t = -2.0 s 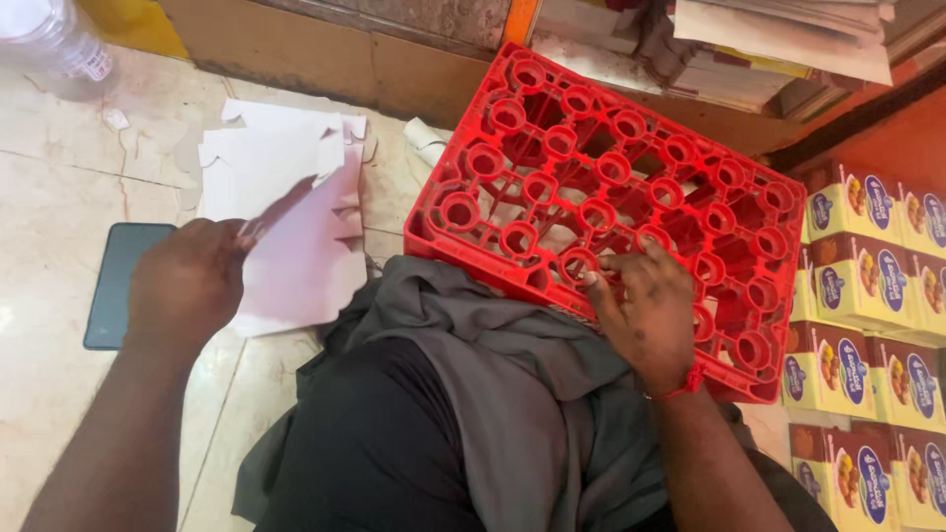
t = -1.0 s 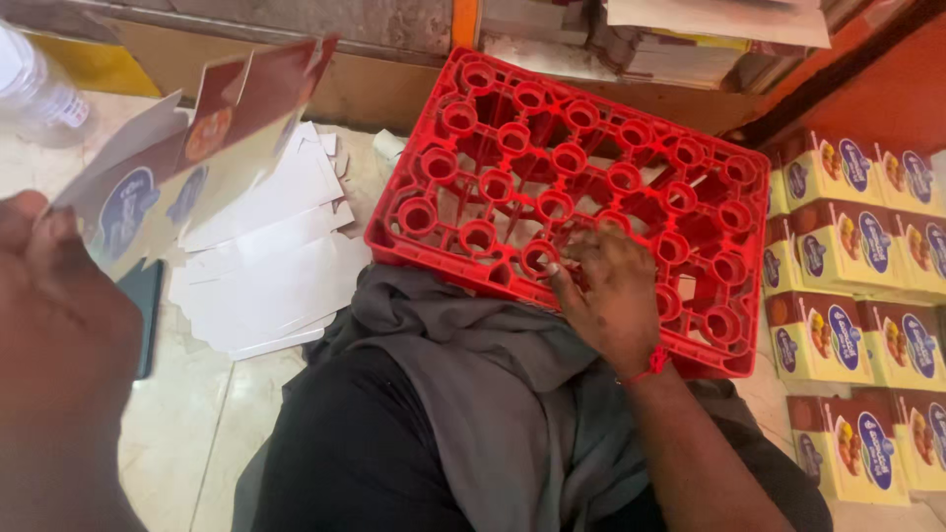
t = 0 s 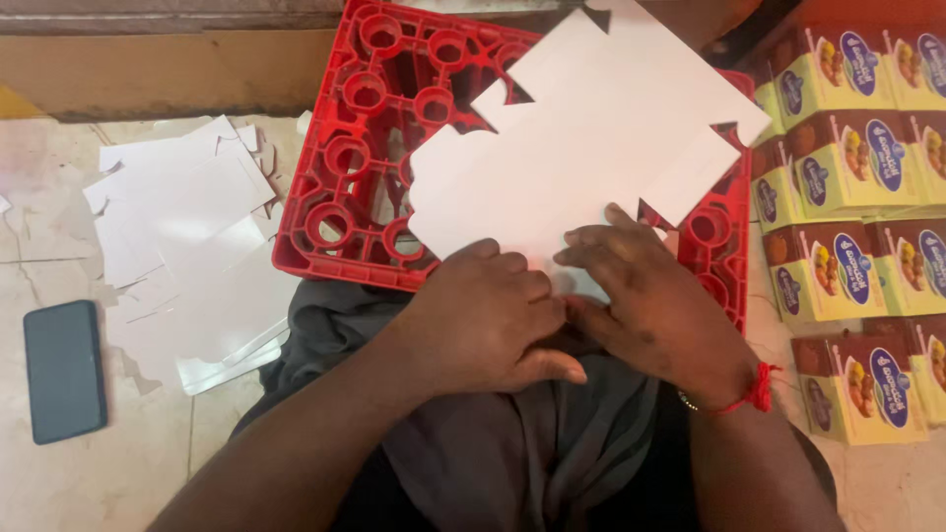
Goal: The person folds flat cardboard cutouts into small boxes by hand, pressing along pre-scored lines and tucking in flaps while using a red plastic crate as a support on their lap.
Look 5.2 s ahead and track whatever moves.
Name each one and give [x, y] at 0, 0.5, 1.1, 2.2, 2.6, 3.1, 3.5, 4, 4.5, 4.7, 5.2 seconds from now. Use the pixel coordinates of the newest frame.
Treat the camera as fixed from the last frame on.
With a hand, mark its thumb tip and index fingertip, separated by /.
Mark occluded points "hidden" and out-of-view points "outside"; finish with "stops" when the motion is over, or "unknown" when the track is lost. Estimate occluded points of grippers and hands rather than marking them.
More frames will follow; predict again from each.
white, maroon and yellow cardboard box cutout: [576, 155] [574, 146] [556, 131] [541, 135] [529, 128] [531, 123] [530, 128] [533, 132] [540, 139] [536, 147] [460, 191]
left hand: [564, 368]/[538, 317] [520, 293]/[514, 286] [541, 272]/[519, 257] [522, 262]/[505, 193] [477, 268]/[458, 193] [493, 270]/[485, 199] [489, 278]/[480, 209] [520, 293]/[492, 220] [493, 304]/[495, 246] [508, 298]/[521, 261] [536, 319]/[541, 297]
right hand: [583, 304]/[585, 255] [581, 321]/[588, 283] [579, 285]/[586, 260] [508, 348]/[544, 256] [549, 332]/[587, 259] [496, 334]/[509, 253] [518, 333]/[523, 253] [523, 326]/[559, 240] [577, 306]/[591, 268] [587, 314]/[606, 286] [607, 325]/[592, 287]

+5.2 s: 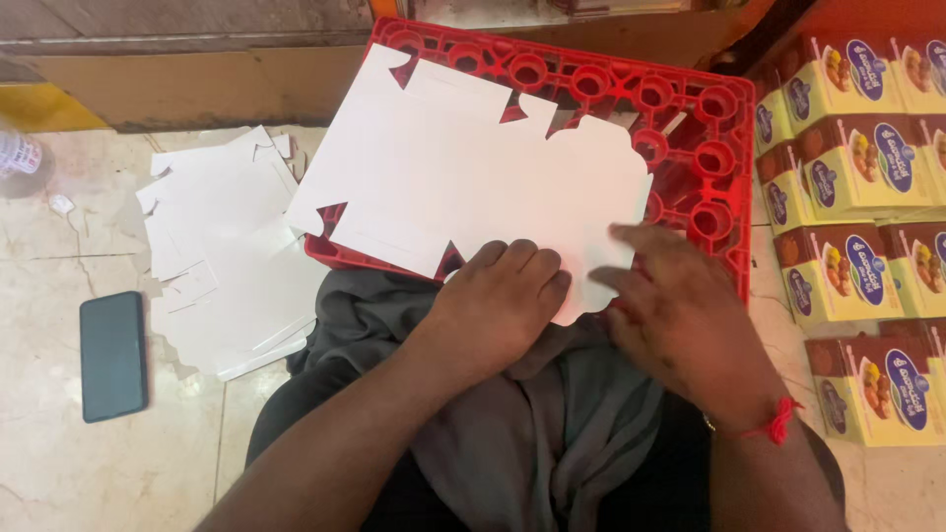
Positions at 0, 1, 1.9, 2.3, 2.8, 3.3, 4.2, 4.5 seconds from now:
white, maroon and yellow cardboard box cutout: [473, 185] [458, 204] [448, 196] [451, 195] [451, 194] [451, 191] [482, 201] [482, 200]
left hand: [545, 304]/[551, 283] [555, 247]/[534, 217] [491, 236]/[516, 186] [491, 228]/[502, 183] [502, 232]/[513, 187] [495, 316]/[490, 237] [515, 263]/[484, 201] [490, 266]/[482, 209]
right hand: [615, 312]/[600, 275] [512, 331]/[565, 247] [472, 331]/[502, 244] [515, 337]/[543, 254] [490, 336]/[537, 248] [502, 332]/[525, 243] [511, 343]/[528, 259] [514, 348]/[522, 264]

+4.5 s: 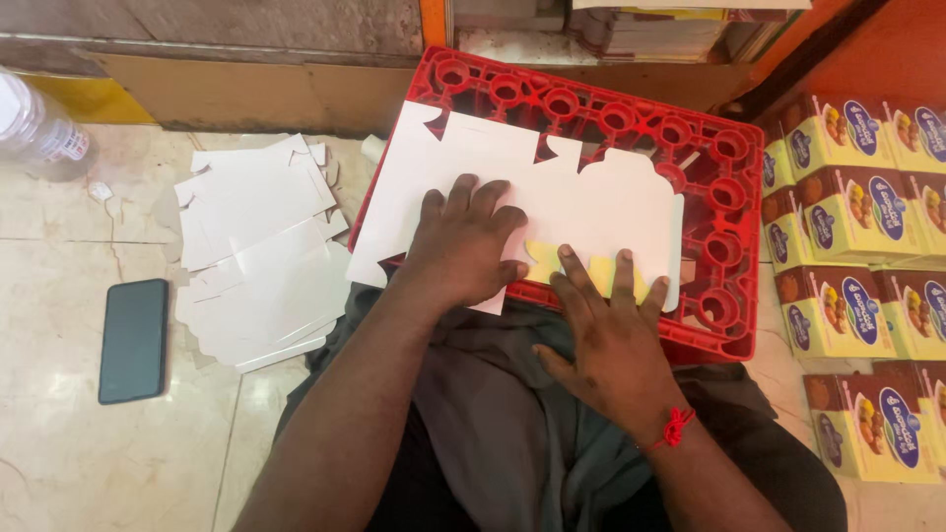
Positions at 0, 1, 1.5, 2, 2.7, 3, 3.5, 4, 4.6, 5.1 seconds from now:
white, maroon and yellow cardboard box cutout: [517, 211] [522, 203] [559, 204] [601, 217] [606, 201] [644, 231] [627, 223] [627, 223] [632, 228] [647, 226]
left hand: [520, 274]/[516, 220] [528, 271]/[518, 208] [500, 304]/[502, 251] [508, 289]/[501, 286] [531, 252]/[521, 224] [540, 266]/[545, 226] [544, 269]/[545, 220] [535, 266]/[542, 225] [529, 266]/[553, 216] [512, 285]/[515, 274]
right hand: [538, 354]/[552, 274] [515, 345]/[526, 255] [552, 331]/[554, 255] [589, 320]/[594, 280] [574, 311]/[589, 260] [613, 346]/[619, 307] [529, 356]/[567, 269] [519, 357]/[561, 264] [500, 363]/[540, 263] [529, 344]/[563, 261]

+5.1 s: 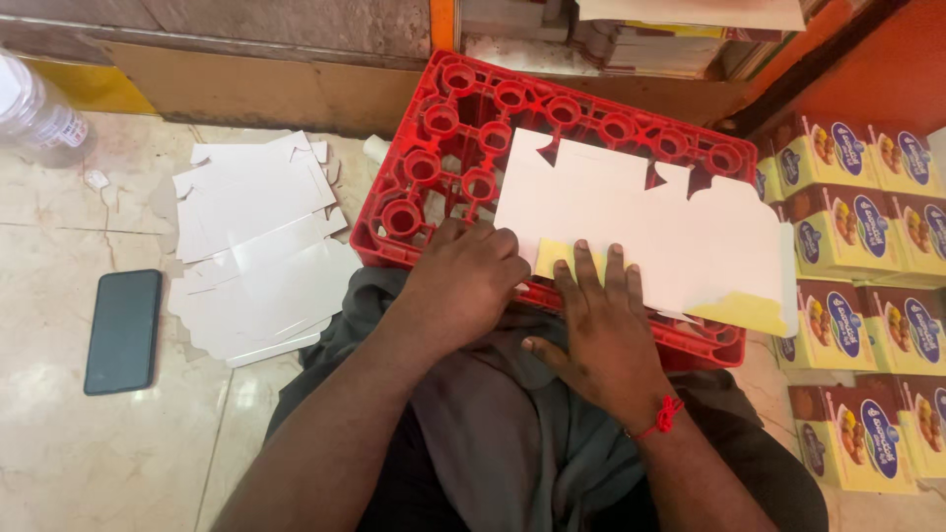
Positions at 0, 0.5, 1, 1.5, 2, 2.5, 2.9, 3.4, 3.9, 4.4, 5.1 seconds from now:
white, maroon and yellow cardboard box cutout: [645, 231] [645, 232] [647, 240] [652, 242] [631, 243] [582, 227] [611, 249] [689, 262] [679, 265] [687, 262] [689, 266]
left hand: [514, 285]/[517, 275] [526, 266]/[517, 257] [546, 290]/[541, 287] [543, 299]/[511, 266] [528, 273]/[533, 224] [626, 368]/[623, 304] [604, 399]/[568, 353] [566, 327]/[565, 311] [564, 280]/[578, 245] [562, 270]/[559, 224] [547, 270]/[559, 228]
right hand: [529, 344]/[564, 264] [533, 339]/[562, 263] [581, 294]/[601, 280] [586, 322]/[600, 310] [751, 293]/[766, 269] [603, 394]/[608, 383] [619, 332]/[618, 283] [622, 320]/[628, 288] [604, 295]/[621, 266] [549, 359]/[584, 266] [582, 375]/[618, 272]

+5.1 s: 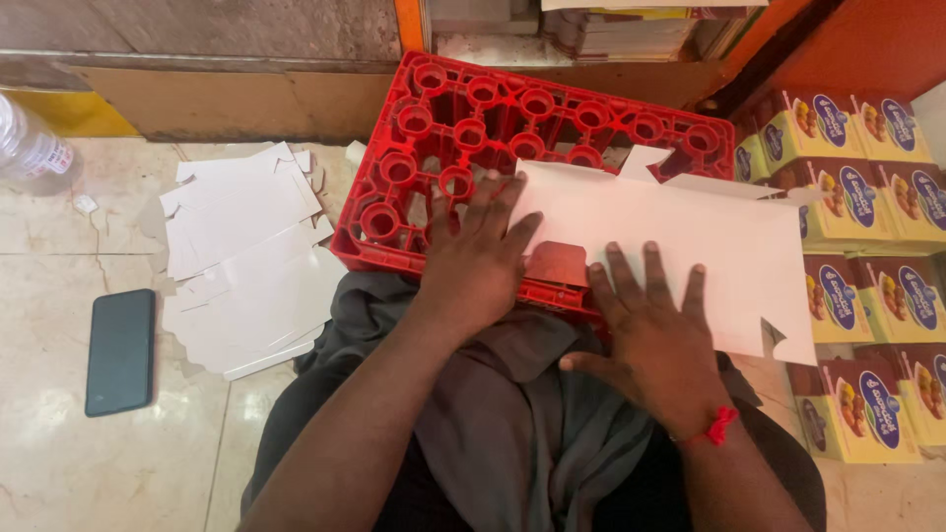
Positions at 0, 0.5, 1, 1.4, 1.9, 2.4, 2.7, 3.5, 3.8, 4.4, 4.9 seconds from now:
white, maroon and yellow cardboard box cutout: [662, 251] [629, 233] [633, 234] [625, 226] [621, 223] [595, 223] [590, 216] [587, 212] [579, 211] [575, 206] [518, 208]
left hand: [524, 264]/[532, 222] [560, 308]/[553, 245] [573, 319]/[559, 250] [582, 339]/[559, 241] [572, 343]/[547, 243] [597, 335]/[570, 262] [587, 321]/[565, 258] [581, 327]/[563, 259] [578, 331]/[555, 260] [586, 325]/[552, 258] [596, 331]/[578, 258]
right hand: [564, 366]/[594, 261] [568, 343]/[581, 252] [615, 271]/[628, 247] [573, 319]/[592, 254] [575, 321]/[594, 244] [597, 318]/[635, 235] [643, 316]/[644, 276] [590, 299]/[601, 248] [577, 312]/[582, 251] [628, 310]/[638, 258] [645, 332]/[644, 282]

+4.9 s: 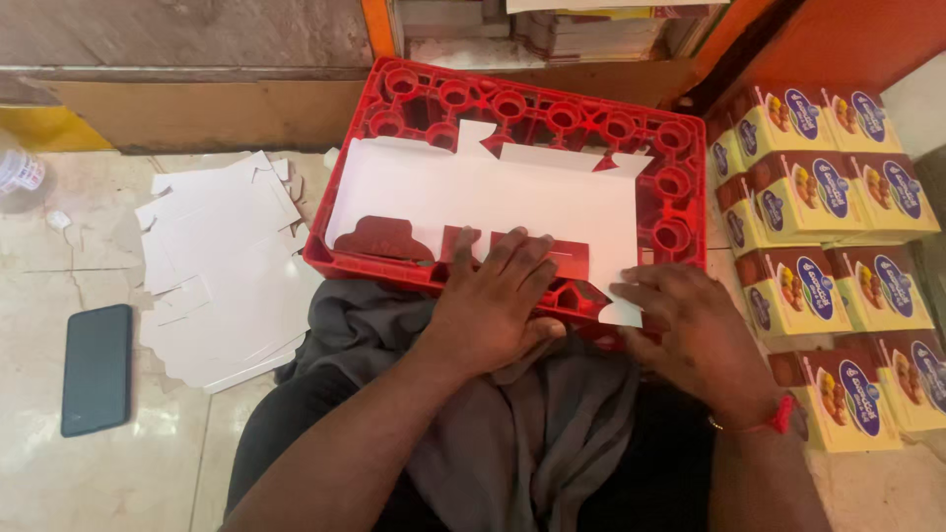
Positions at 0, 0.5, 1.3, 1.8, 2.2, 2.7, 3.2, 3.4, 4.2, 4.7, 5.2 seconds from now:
white, maroon and yellow cardboard box cutout: [488, 211] [487, 206] [480, 215] [487, 209] [494, 248] [553, 279] [549, 316] [542, 321] [634, 286] [648, 291] [657, 258]
left hand: [569, 331]/[548, 259] [564, 331]/[547, 262] [537, 288]/[536, 282] [532, 280]/[509, 268] [459, 222]/[447, 203] [521, 320]/[508, 222] [532, 382]/[540, 262] [530, 375]/[538, 256] [541, 339]/[534, 301] [572, 363]/[531, 286] [559, 298]/[575, 281]
right hand: [617, 330]/[615, 280] [615, 269]/[632, 247] [607, 287]/[607, 288] [584, 293]/[608, 302] [460, 431]/[487, 411] [549, 242]/[580, 183] [559, 273]/[583, 237] [556, 282]/[581, 255] [657, 255]/[669, 223] [718, 261]/[725, 260] [692, 262]/[706, 243]

